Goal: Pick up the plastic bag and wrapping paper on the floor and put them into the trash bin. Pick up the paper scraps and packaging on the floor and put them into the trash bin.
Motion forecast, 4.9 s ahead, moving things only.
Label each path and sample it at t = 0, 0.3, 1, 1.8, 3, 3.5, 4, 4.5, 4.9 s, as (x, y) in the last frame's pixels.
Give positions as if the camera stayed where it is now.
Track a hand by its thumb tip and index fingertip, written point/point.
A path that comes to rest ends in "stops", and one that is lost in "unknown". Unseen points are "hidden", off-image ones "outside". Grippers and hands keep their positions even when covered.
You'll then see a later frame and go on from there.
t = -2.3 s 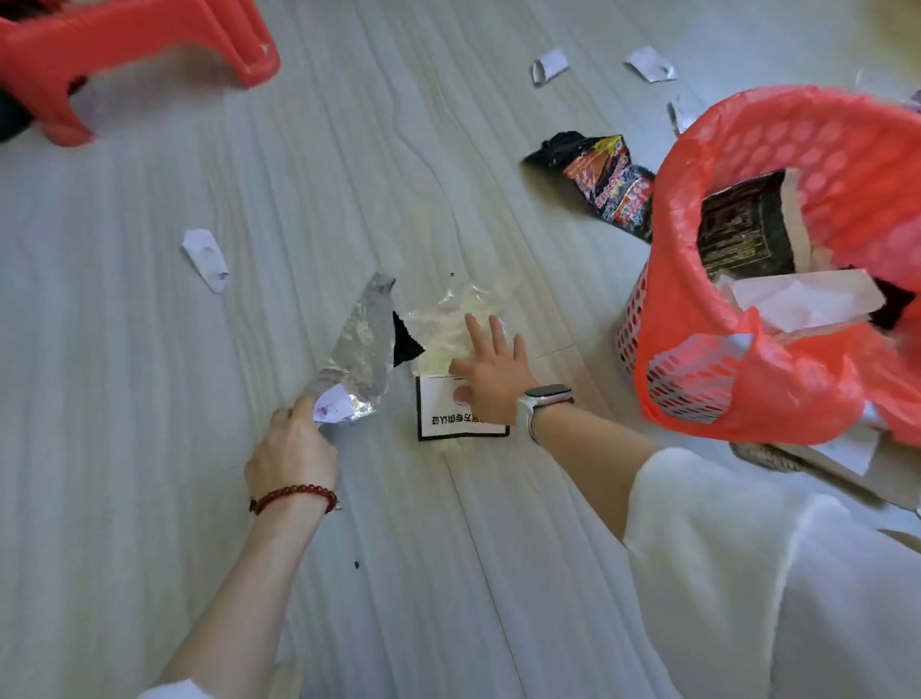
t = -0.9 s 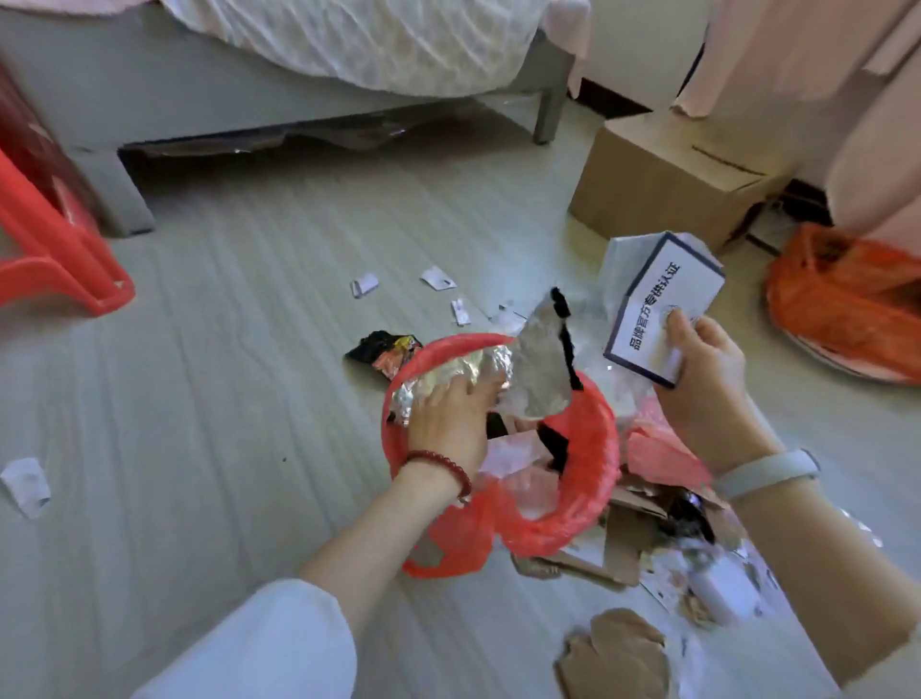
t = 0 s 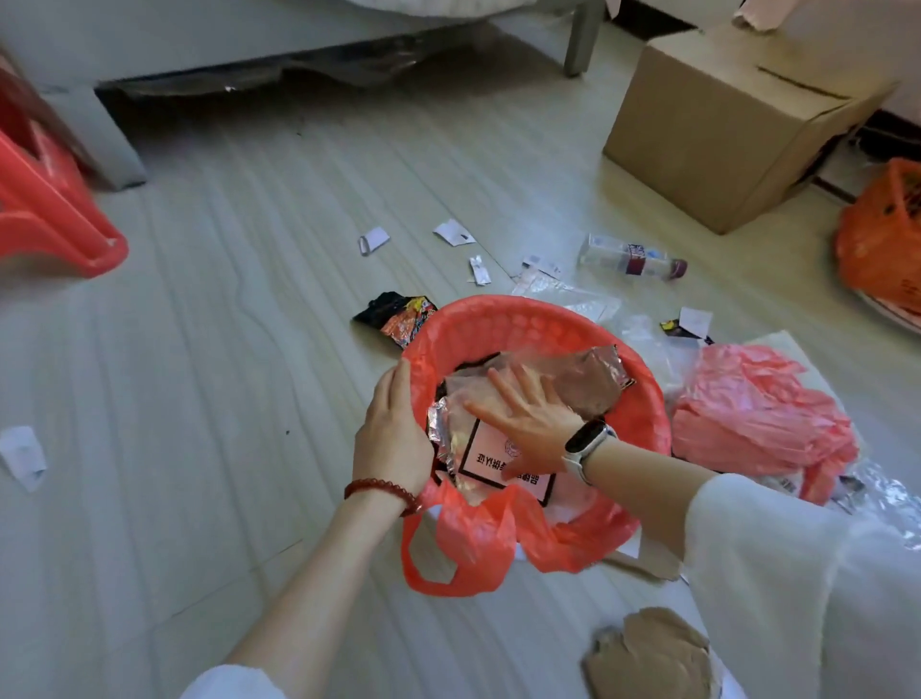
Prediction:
clear plastic bag with black-bordered label: (497, 447) (486, 468) (509, 458) stops
curled white paper packaging: (793, 593) (793, 593) (793, 593) (896, 630) outside outside outside outside outside
bunch of torn white printed paper scraps: hidden hidden (837, 598) (753, 605) (768, 692) (790, 698) outside outside outside
left hand: (401, 418)/(401, 352) (402, 415)/(405, 351) (725, 402)/(724, 383) (771, 661)/(738, 559) outside/(784, 668) outside/(785, 676) outside (799, 668)/(816, 638) outside/(752, 681)
right hand: (503, 473)/(468, 395) (482, 478)/(461, 436) (826, 394)/(800, 366) (869, 635)/(872, 581) outside outside outside outside outside

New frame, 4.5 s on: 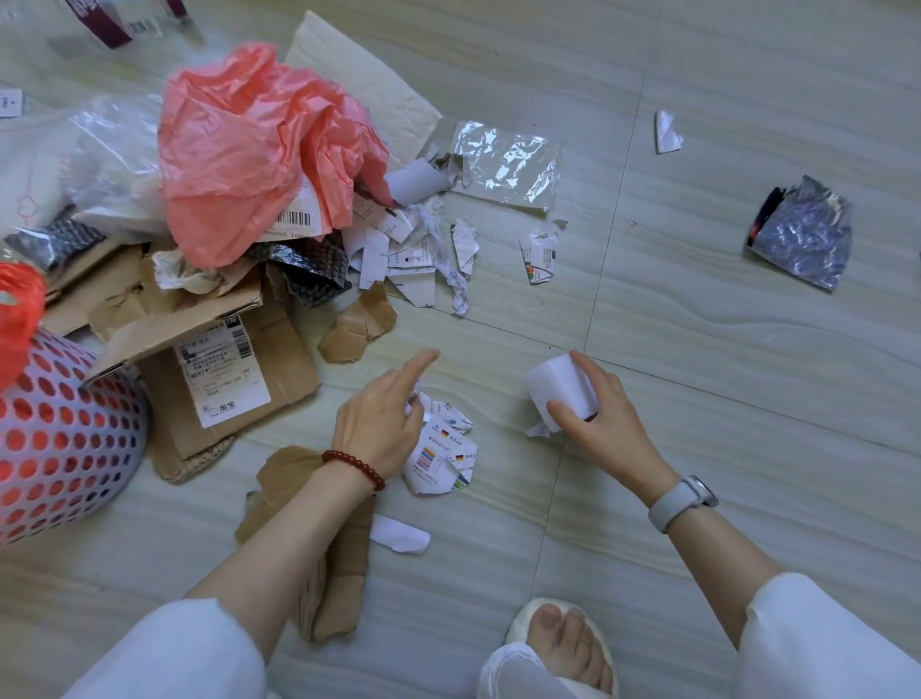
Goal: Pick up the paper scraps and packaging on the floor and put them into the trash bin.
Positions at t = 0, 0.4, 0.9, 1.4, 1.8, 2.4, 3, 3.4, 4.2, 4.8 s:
curled white paper packaging: (560, 391) (548, 410) (552, 433) (564, 440) (581, 450) (598, 441) (516, 352) (138, 34) outside outside
bunch of torn white printed paper scraps: (439, 447) (448, 446) (440, 455) (427, 557) (423, 550) (406, 541) (405, 407) outside outside outside
left hand: (418, 391)/(432, 350) (451, 470)/(430, 417) (428, 448)/(429, 444) (416, 555)/(393, 556) (412, 538)/(407, 539) (399, 561)/(393, 543) (380, 402)/(397, 409) outside outside (230, 184)/outside
right hand: (547, 397)/(572, 346) (538, 426)/(552, 363) (540, 452)/(547, 411) (555, 464)/(560, 436) (570, 455)/(584, 431) (565, 464)/(570, 465) (487, 351)/(495, 351) outside (77, 170)/(53, 109) (305, 179)/(289, 150)

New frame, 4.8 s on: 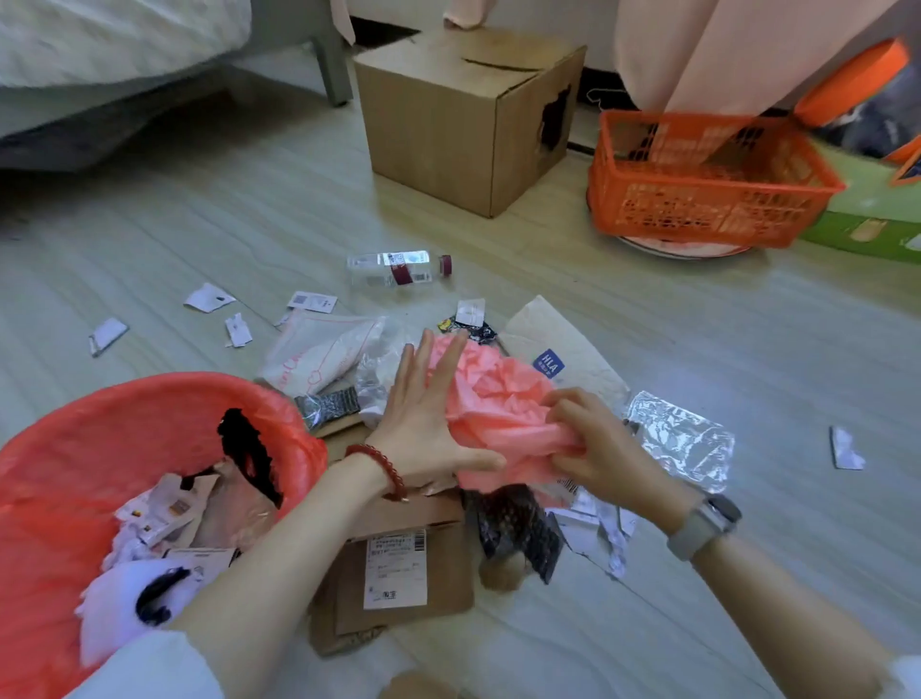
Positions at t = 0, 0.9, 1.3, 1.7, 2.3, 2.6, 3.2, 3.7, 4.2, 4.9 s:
crumpled pink plastic bag: (497, 411) (442, 433) (355, 355) (160, 526) (175, 531) (201, 514) stops
black bubble wrap strip: (518, 529) (518, 529) (518, 529) (518, 529) (518, 529) (518, 529) (556, 590) (563, 567) (500, 552) (517, 589)
bunch of white paper scraps and clear film: (597, 522) (597, 522) (597, 522) (597, 522) (597, 522) (597, 522) (597, 522) (597, 522) (573, 500) (595, 524)
left hand: (505, 461)/(466, 327) (406, 403)/(433, 351) (195, 439)/(185, 302) outside/(14, 442) (2, 497)/(17, 443) (60, 397)/(75, 361) (505, 547)/(520, 505) (580, 601)/(564, 518) (503, 546)/(536, 515) (477, 558)/(524, 513)
right hand: (545, 457)/(542, 436) (460, 371)/(391, 388) (280, 356)/(278, 305) (104, 584)/(87, 519) (145, 585)/(129, 516) (158, 418)/(159, 414) (546, 605)/(525, 517) (558, 522)/(572, 489) (569, 516)/(568, 458) (627, 499)/(630, 510)

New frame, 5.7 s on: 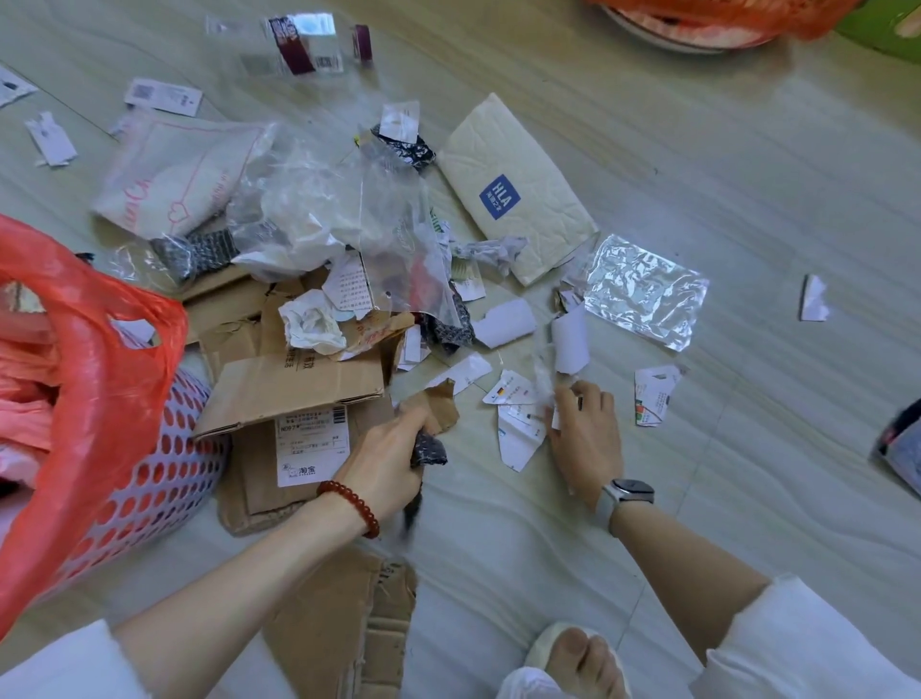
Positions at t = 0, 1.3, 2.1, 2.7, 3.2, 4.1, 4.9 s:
black bubble wrap strip: (423, 458) (456, 471) (448, 407) (463, 277) outside outside outside
bunch of white paper scraps and clear film: (532, 411) (606, 366) (531, 450) (590, 301) outside outside (7, 429)
left hand: (410, 453)/(431, 434) (450, 481)/(448, 462) (451, 414)/(465, 395) (470, 227)/(473, 206) outside outside outside
right hand: (553, 438)/(560, 417) (614, 369)/(632, 322) (559, 444)/(564, 435) (586, 295)/(605, 296) outside outside outside

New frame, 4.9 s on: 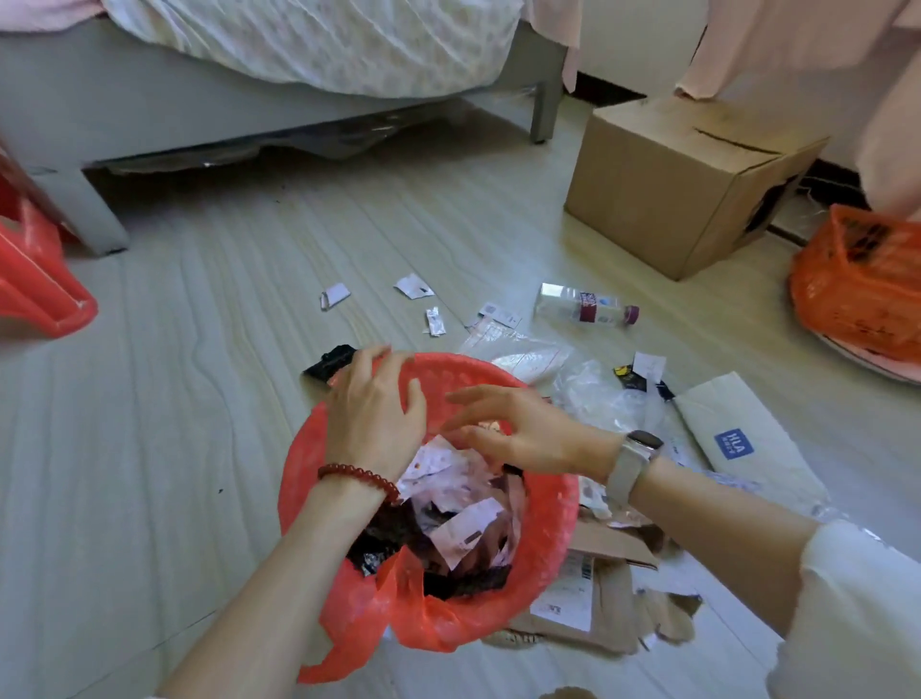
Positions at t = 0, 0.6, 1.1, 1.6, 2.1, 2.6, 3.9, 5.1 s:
shiny clear plastic pouch: (879, 563) (879, 563) (845, 547) outside outside (869, 689) (607, 373) (453, 542)
curled white paper pieces: (796, 593) (796, 593) (796, 593) (777, 585) (796, 579) (727, 574) (481, 377) hidden
left hand: (405, 383)/(405, 357) (763, 504)/(762, 488) (758, 561)/(753, 542) (796, 614)/(800, 580) (796, 586)/(793, 577) (702, 586)/(713, 553) (496, 391)/(483, 380) (383, 368)/(387, 347)
right hand: (450, 434)/(431, 433) (879, 576)/(872, 558) (832, 577)/(853, 543) outside (918, 644)/outside (865, 662)/(884, 636) (606, 369)/(577, 338) (395, 466)/(369, 442)

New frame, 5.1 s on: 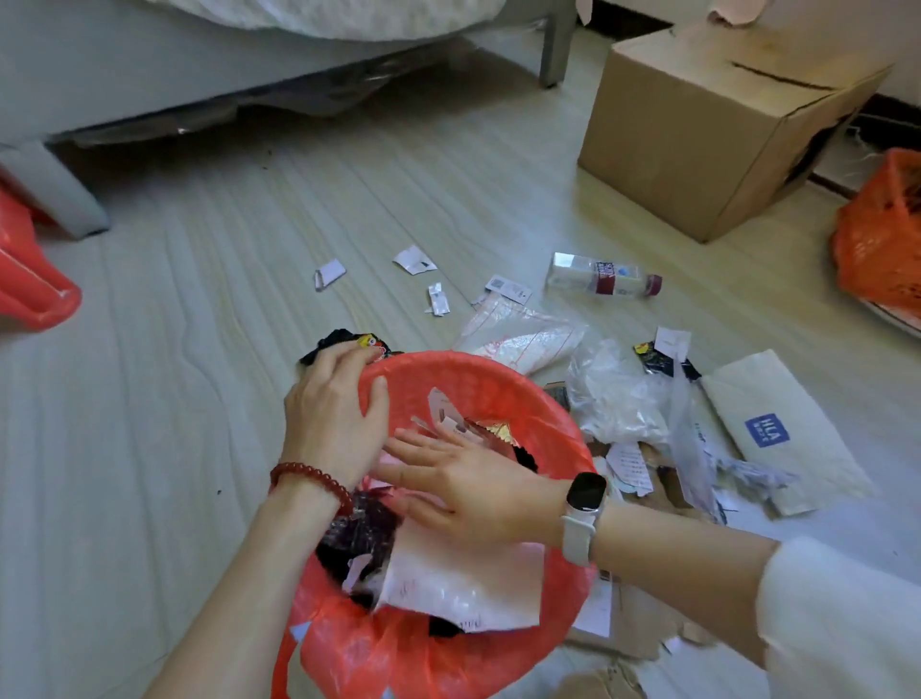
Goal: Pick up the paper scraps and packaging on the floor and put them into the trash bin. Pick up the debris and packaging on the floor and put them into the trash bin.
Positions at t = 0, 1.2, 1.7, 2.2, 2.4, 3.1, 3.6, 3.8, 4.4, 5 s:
left hand: (375, 376)/(379, 350) outside outside outside outside outside outside outside outside outside
right hand: (393, 491)/(364, 461) outside outside unknown

